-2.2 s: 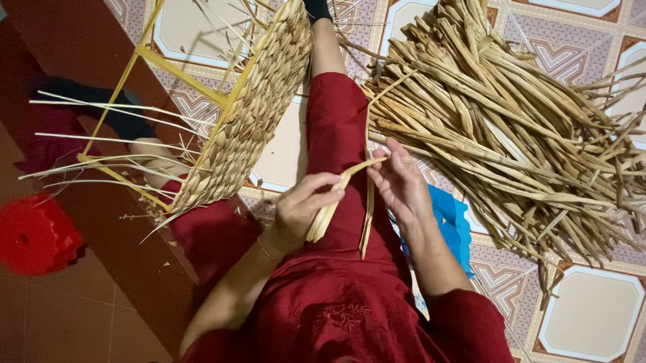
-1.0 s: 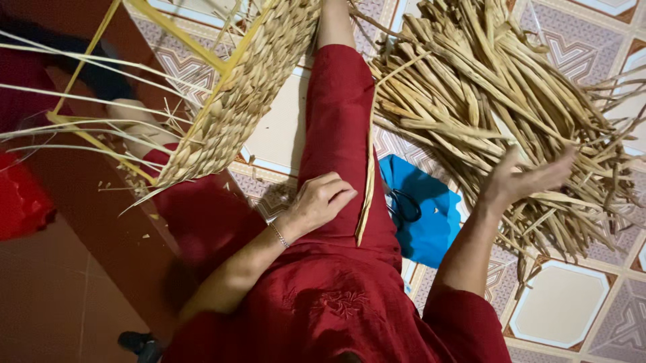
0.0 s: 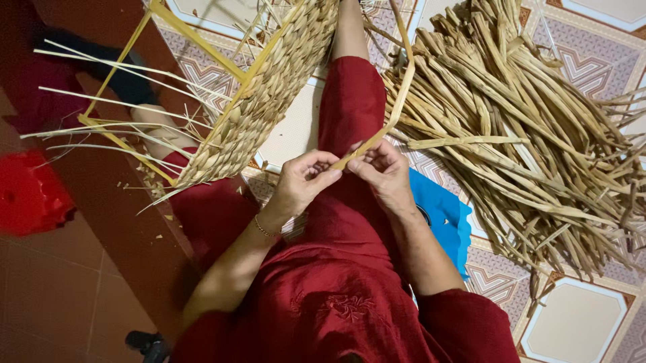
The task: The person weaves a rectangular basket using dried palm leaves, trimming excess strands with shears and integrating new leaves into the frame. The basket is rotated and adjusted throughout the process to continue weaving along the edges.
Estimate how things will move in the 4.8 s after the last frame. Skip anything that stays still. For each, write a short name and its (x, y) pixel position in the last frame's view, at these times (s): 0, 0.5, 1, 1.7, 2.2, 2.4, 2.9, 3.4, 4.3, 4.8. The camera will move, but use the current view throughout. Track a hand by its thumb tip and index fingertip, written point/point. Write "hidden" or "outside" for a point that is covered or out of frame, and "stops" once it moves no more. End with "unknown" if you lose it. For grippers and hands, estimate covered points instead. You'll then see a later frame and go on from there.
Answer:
long dried palm leaf strip: (400, 103) (369, 145) (325, 158) (337, 191) (337, 195) (344, 192) (335, 133) (346, 145) (386, 158) (367, 136)
left hand: (338, 173)/(340, 163) (338, 176)/(344, 159) (318, 145)/(320, 136) (339, 168)/(333, 145) (335, 162)/(331, 156) (337, 160)/(333, 155) (170, 133)/(183, 125) (120, 138)/(127, 129) (364, 160)/(363, 146) (303, 140)/(299, 140)
right hand: (355, 162)/(357, 149) (375, 146)/(374, 144) (378, 197)/(362, 193) (348, 162)/(344, 148) (349, 162)/(350, 161) (352, 156)/(347, 155) (510, 117)/(498, 121) (596, 160)/(580, 156) (403, 159)/(408, 157) (489, 133)/(497, 149)

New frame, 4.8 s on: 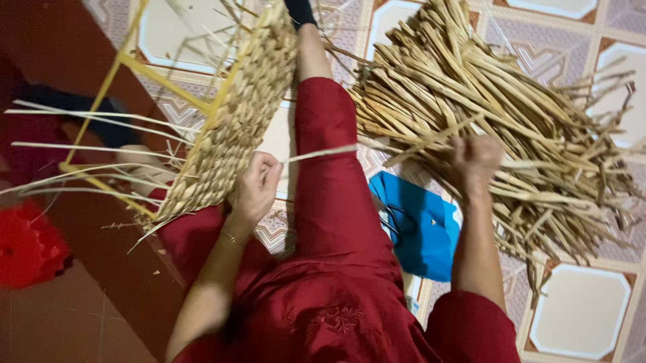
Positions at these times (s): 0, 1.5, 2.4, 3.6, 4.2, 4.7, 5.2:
long dried palm leaf strip: (338, 151) (225, 202) (203, 175) (208, 176) (226, 188) (286, 159) (221, 184)
left hand: (276, 163)/(273, 163) (188, 188)/(189, 185) (186, 176)/(191, 172) (176, 167)/(185, 167) (186, 174)/(174, 161) (194, 172)/(194, 167) (192, 175)/(172, 161)
right hand: (456, 133)/(465, 147) (238, 164)/(234, 164) (208, 174)/(220, 180) (218, 178)/(220, 179) (262, 190)/(256, 184) (419, 170)/(411, 161) (241, 203)/(261, 210)

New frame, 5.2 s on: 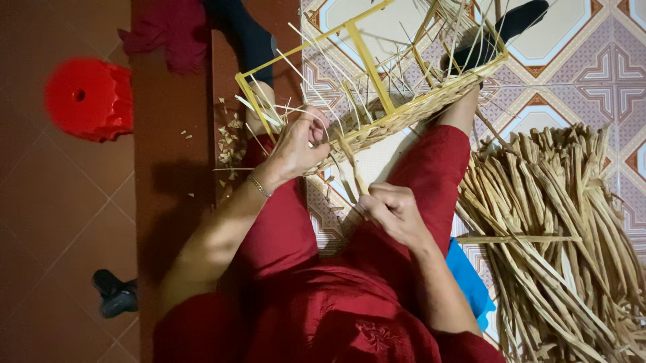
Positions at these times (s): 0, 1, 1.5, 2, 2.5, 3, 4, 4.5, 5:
long dried palm leaf strip: (353, 169) (325, 173) (350, 164) (336, 139) (334, 143) (339, 145) (335, 170) (342, 161) (352, 149)
left hand: (328, 146)/(324, 125) (331, 149)/(334, 139) (315, 137)/(320, 132) (327, 137)/(325, 128) (329, 139)/(324, 128) (330, 139)/(324, 127) (326, 142)/(323, 142) stops
right hand: (366, 197)/(374, 212) (338, 152)/(341, 146) (337, 157)/(344, 153) (337, 151)/(345, 152) (338, 148)/(345, 149) (333, 151)/(343, 148) (362, 196)/(359, 191) (351, 165)/(359, 155) (362, 155)/(367, 159)

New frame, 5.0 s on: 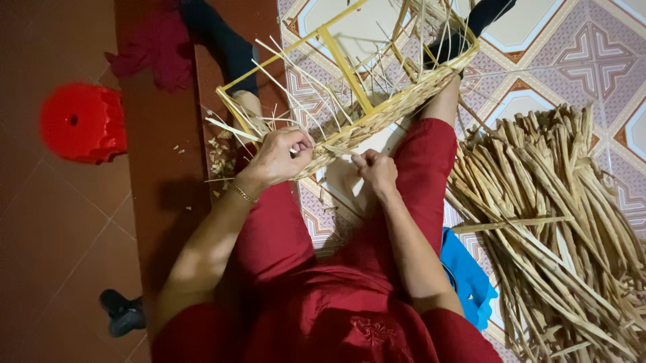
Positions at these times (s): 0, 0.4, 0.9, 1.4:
long dried palm leaf strip: (343, 153) (341, 173) (379, 187) (372, 168)
right hand: (355, 158)/(361, 162) (348, 184)/(354, 182) (402, 204)/(399, 208) (384, 171)/(394, 176)

